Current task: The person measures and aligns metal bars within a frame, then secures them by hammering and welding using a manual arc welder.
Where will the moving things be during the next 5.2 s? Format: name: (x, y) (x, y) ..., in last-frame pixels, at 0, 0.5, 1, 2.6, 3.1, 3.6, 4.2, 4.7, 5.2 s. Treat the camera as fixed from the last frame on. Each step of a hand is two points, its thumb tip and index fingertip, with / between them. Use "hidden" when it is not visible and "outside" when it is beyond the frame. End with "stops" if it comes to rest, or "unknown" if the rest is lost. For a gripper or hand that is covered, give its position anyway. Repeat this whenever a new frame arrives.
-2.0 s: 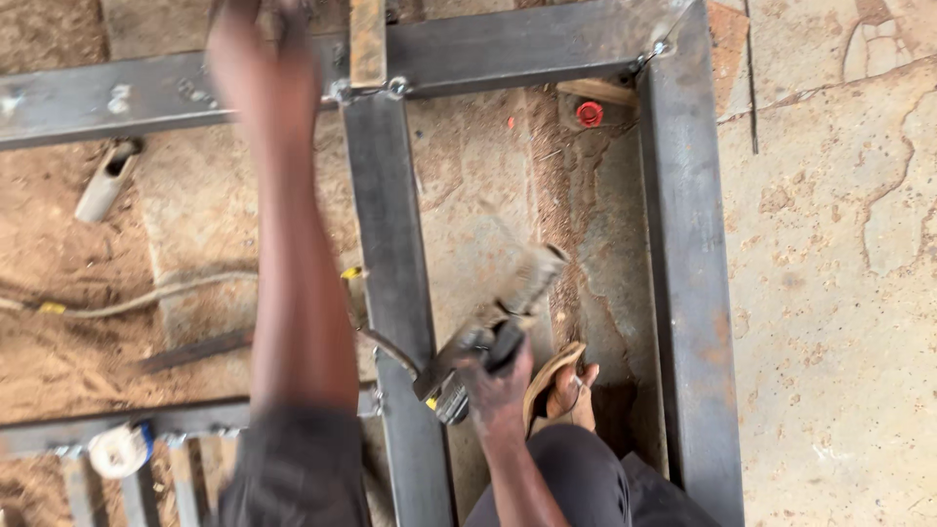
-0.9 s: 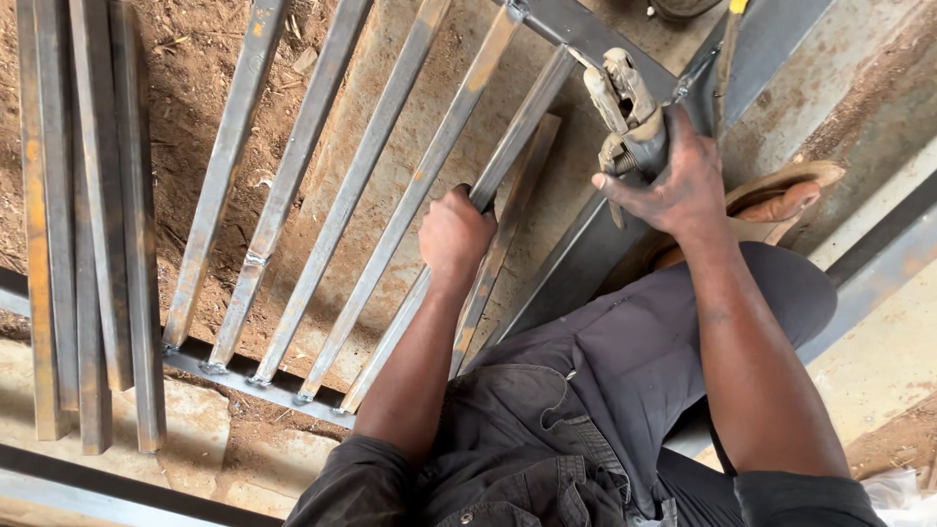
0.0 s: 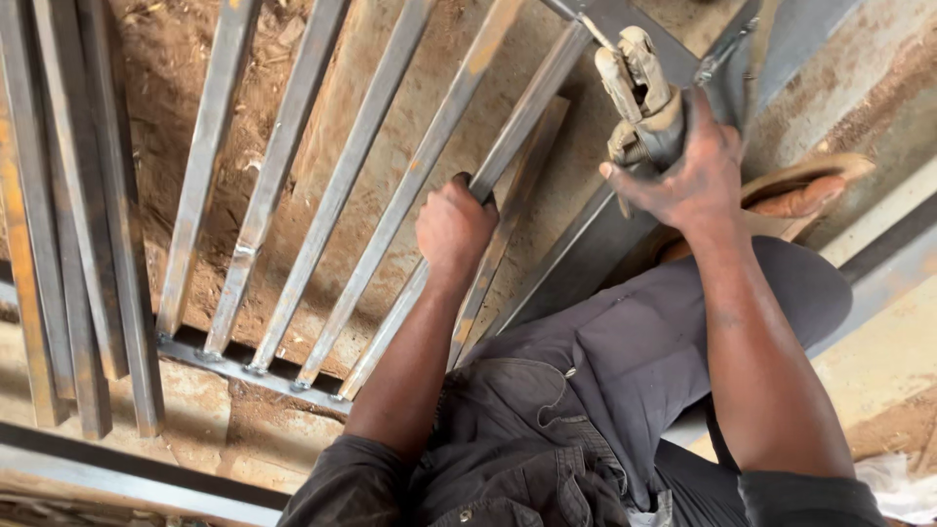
welding electrode holder: (647, 105) (620, 124) (622, 124) (668, 204) (680, 203) (626, 108) (659, 103) (651, 92) (655, 87)
square steel bar: (468, 205) (469, 210) (467, 202) hidden hidden (515, 216) (465, 204) stops
right hand: (609, 175)/(676, 93) (598, 185)/(665, 99) (602, 183)/(665, 100) (581, 200)/(612, 140) (598, 190)/(633, 137) (616, 180)/(654, 104) (618, 169)/(668, 85) (607, 157)/(651, 89) (614, 156)/(654, 85)

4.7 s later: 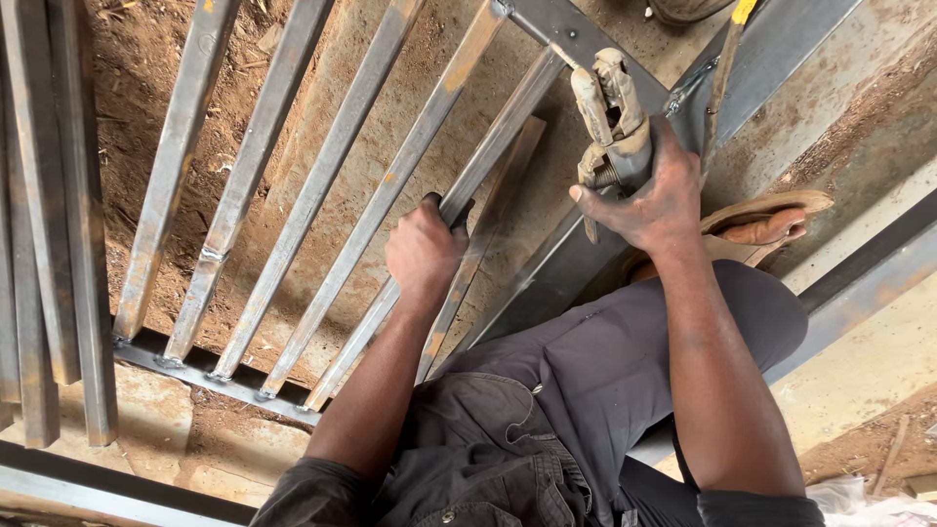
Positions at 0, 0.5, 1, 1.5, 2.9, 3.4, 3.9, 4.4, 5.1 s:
welding electrode holder: (621, 129) (625, 124) (607, 146) (610, 140) (598, 151) (633, 119) (612, 158) (606, 149) (612, 171)
right hand: (577, 188)/(621, 125) (584, 187)/(625, 122) (574, 193)/(626, 124) (576, 192)/(638, 119) (569, 187)/(622, 134) (581, 184)/(624, 124) (569, 191)/(618, 140) (571, 192)/(622, 133) (584, 210)/(637, 154)

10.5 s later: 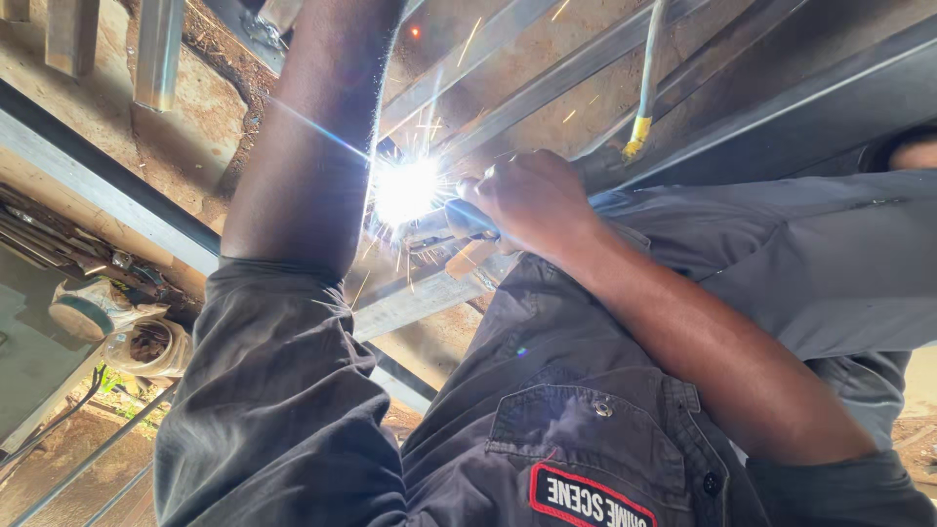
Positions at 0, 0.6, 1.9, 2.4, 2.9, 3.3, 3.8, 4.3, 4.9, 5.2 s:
welding electrode holder: (483, 212) (497, 215) hidden outside outside outside outside stops
white and blue tape measure: hidden hidden outside outside outside outside outside (683, 111) (661, 334) (652, 478)
right hand: (493, 220)/(479, 198) (495, 250)/(470, 203) unknown

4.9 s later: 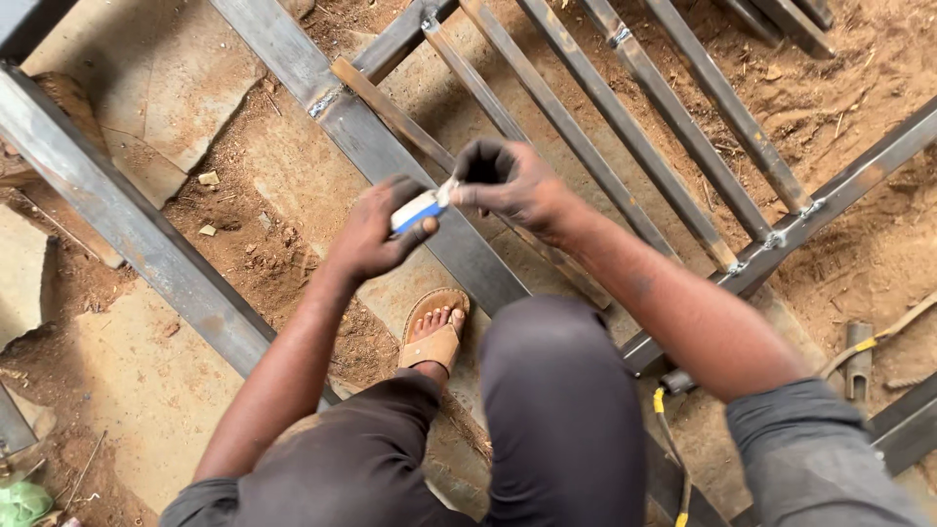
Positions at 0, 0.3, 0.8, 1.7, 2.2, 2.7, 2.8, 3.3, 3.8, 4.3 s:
white and blue tape measure: (419, 212) (316, 216) (267, 197) (249, 167) (284, 138) (293, 143) (286, 146) (266, 149) (272, 162) (267, 154)
rusty square steel bar: (457, 173) (457, 173) (457, 173) (479, 170) (486, 177) (482, 177) (481, 175) stops
left hand: (431, 225)/(418, 192) (348, 215)/(345, 193) (286, 180)/(279, 178) (264, 155)/(259, 156) (293, 122)/(287, 125) (302, 129)/(298, 133) (294, 133)/(292, 137) (280, 136)/(271, 136) (283, 149)/(279, 152) (281, 141)/(272, 143)
right hand: (459, 196)/(464, 173) (577, 141)/(599, 113) (468, 132)/(472, 110) (495, 189)/(508, 201) (500, 200)/(511, 203) (495, 197)/(510, 206) (496, 201)/(512, 205) (487, 203)/(509, 191) (497, 192)/(510, 194) (494, 189)/(508, 189)

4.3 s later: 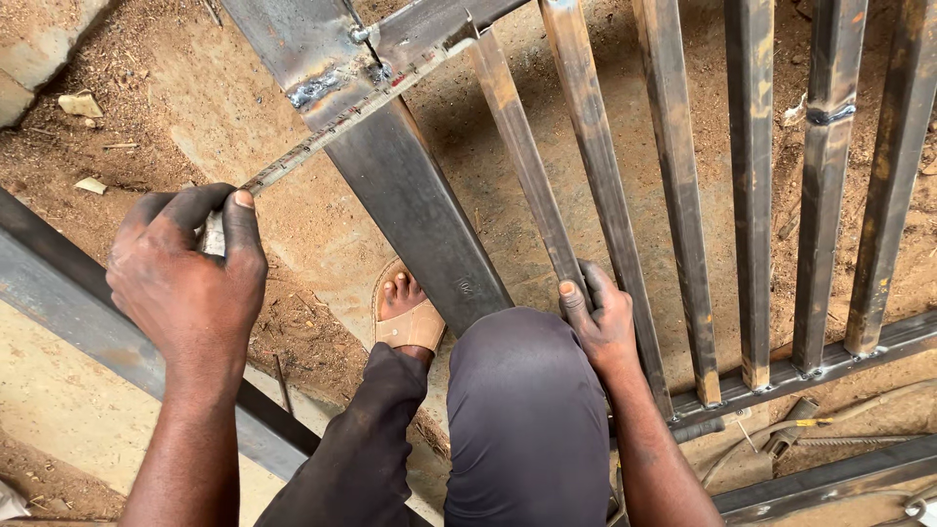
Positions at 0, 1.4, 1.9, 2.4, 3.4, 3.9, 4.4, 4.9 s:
white and blue tape measure: (212, 234) (223, 240) (156, 286) (146, 296) (125, 317) (164, 319) (174, 294) (182, 274)
rusty square steel bar: (550, 227) (542, 239) (501, 204) (485, 213) (582, 276) (580, 231) (553, 244) (549, 254)
left hand: (239, 200)/(221, 197) (247, 216)/(237, 210) (177, 285)/(166, 268) (129, 313)/(92, 317) (136, 285)/(126, 278) (181, 289)/(167, 281) unknown
right hand: (561, 282)/(572, 267) (554, 278)/(571, 260) (553, 274)/(573, 250) (559, 269)/(566, 248) (581, 291)/(594, 292) (604, 293)/(613, 279) (563, 295)/(582, 274) (571, 291)/(584, 289)

